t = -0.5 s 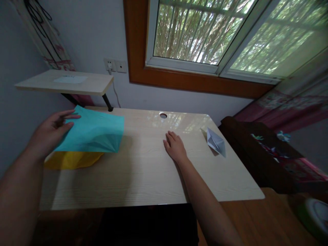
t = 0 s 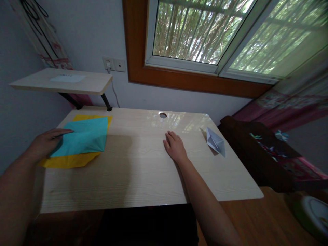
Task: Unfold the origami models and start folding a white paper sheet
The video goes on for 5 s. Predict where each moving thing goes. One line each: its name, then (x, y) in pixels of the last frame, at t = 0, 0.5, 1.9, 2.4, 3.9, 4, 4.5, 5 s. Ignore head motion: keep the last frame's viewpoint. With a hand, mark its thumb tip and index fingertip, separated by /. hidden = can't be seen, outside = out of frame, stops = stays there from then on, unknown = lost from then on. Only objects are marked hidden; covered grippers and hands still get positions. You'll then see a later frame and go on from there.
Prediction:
white origami paper boat: (216, 142) (216, 142) (216, 142) (216, 142) (180, 134) (170, 136) (150, 144) (148, 136)
left hand: (64, 136)/(71, 132) (71, 134)/(66, 128) (81, 123)/(73, 115) (110, 133)/(109, 125) (144, 138)/(148, 134) (147, 139)/(149, 132) (145, 142)/(148, 132) (143, 137)/(139, 123)
right hand: (165, 141)/(166, 134) (165, 141)/(166, 134) (165, 141)/(166, 134) (165, 141)/(165, 134) (187, 138)/(185, 133) (176, 138)/(174, 132) (150, 143)/(153, 141) (154, 140)/(152, 140)

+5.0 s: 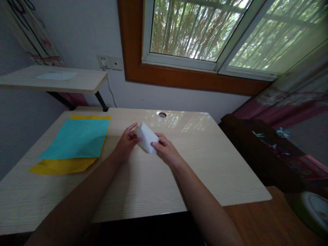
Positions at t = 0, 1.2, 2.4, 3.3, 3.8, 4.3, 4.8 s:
white origami paper boat: (147, 138) (143, 143) (149, 155) (151, 160) (152, 156) (150, 145) (151, 136)
left hand: (142, 138)/(137, 124) (137, 137)/(137, 126) (144, 141)/(143, 147) (146, 143)/(143, 151) (149, 145)/(150, 135) (147, 152)/(149, 132) (138, 137)/(136, 130)
right hand: (154, 142)/(152, 142) (151, 146)/(149, 144) (151, 146)/(148, 145) (149, 146)/(148, 148) (155, 140)/(154, 143) (165, 135)/(163, 138) (168, 134)/(167, 136)

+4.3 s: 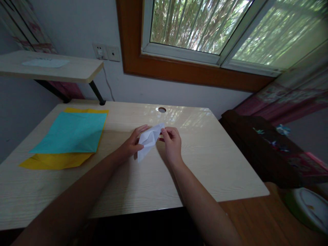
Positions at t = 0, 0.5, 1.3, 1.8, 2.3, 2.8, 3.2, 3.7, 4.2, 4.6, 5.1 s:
white origami paper boat: (149, 140) (150, 130) (139, 131) (143, 147) (145, 143) (142, 151) (141, 161) (142, 165) (143, 146) (140, 145) (138, 144)
left hand: (145, 147)/(147, 127) (136, 131)/(134, 125) (130, 130)/(126, 119) (137, 135)/(137, 123) (137, 133)/(140, 125) (142, 136)/(140, 141) (143, 140)/(143, 148) (145, 145)/(141, 152) (139, 140)/(142, 134) (137, 135)/(137, 131) (137, 135)/(137, 132)
right hand: (165, 130)/(162, 132) (168, 128)/(167, 131) (162, 132)/(162, 135) (148, 144)/(148, 134) (153, 141)/(150, 136) (149, 143)/(149, 134) (151, 147)/(142, 139) (149, 144)/(143, 145) (158, 137)/(154, 135) (155, 137)/(152, 137) (156, 138)/(153, 139)

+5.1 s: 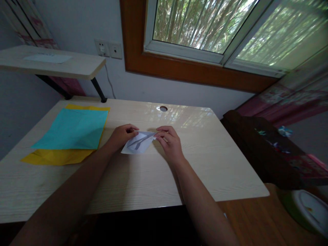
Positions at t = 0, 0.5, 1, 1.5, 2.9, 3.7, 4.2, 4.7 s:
white origami paper boat: (139, 142) (141, 143) (152, 135) (146, 131) (143, 132) (140, 132) (139, 132) (145, 134)
left hand: (138, 133)/(138, 130) (140, 138)/(141, 131) (138, 136)/(140, 137) (138, 134)/(140, 127) (138, 134)/(138, 126) (137, 129)/(134, 118) (130, 121)/(131, 119) unknown
right hand: (157, 136)/(154, 137) (161, 133)/(161, 133) (170, 130)/(170, 130) (161, 135)/(160, 134) (148, 142)/(149, 137) (147, 145)/(143, 145) (155, 137)/(151, 136) (158, 135)/(156, 136)

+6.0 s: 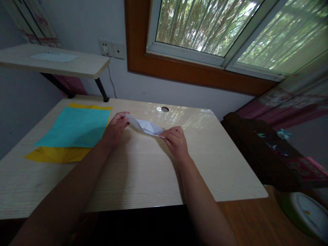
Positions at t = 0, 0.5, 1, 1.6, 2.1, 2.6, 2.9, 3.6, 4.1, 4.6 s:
white origami paper boat: (146, 127) (143, 134) (146, 135) (146, 135) (147, 135) (148, 134) (148, 134) (152, 132) (156, 127) (151, 124)
left hand: (128, 118)/(129, 116) (132, 123)/(132, 125) (139, 133)/(140, 128) (140, 131)/(142, 129) (140, 129)/(141, 130) (140, 129)/(141, 131) (141, 129)/(142, 131) (145, 132)/(145, 128) (143, 132)/(143, 120) (134, 125)/(134, 118)
right hand: (161, 137)/(158, 137) (156, 141)/(155, 142) (158, 137)/(158, 137) (159, 139)/(153, 132) (155, 140)/(148, 138) (151, 138)/(153, 133) (154, 136)/(157, 131) (156, 133)/(155, 127) (162, 130)/(159, 125) (159, 134)/(156, 127)

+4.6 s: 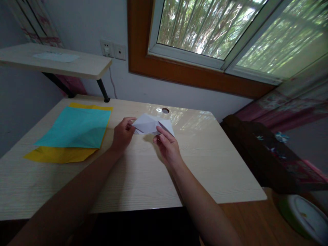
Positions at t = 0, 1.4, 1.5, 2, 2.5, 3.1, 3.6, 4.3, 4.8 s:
white origami paper boat: (152, 126) (153, 128) (153, 128) (153, 130) (147, 130) (143, 129) (144, 130) (148, 129) (150, 133)
left hand: (135, 126)/(135, 119) (143, 130)/(141, 118) (141, 128)/(142, 122) (142, 129)/(138, 128) (135, 127)/(133, 131) (131, 121)/(132, 122) (130, 121)/(131, 121) (131, 120)/(132, 119) (131, 120)/(134, 120)
right hand: (160, 135)/(158, 128) (152, 145)/(149, 144) (153, 144)/(149, 144) (151, 144)/(148, 143) (149, 147)/(148, 147) (152, 144)/(150, 140) (158, 137)/(155, 136) (171, 131)/(168, 136) (180, 127)/(173, 134)

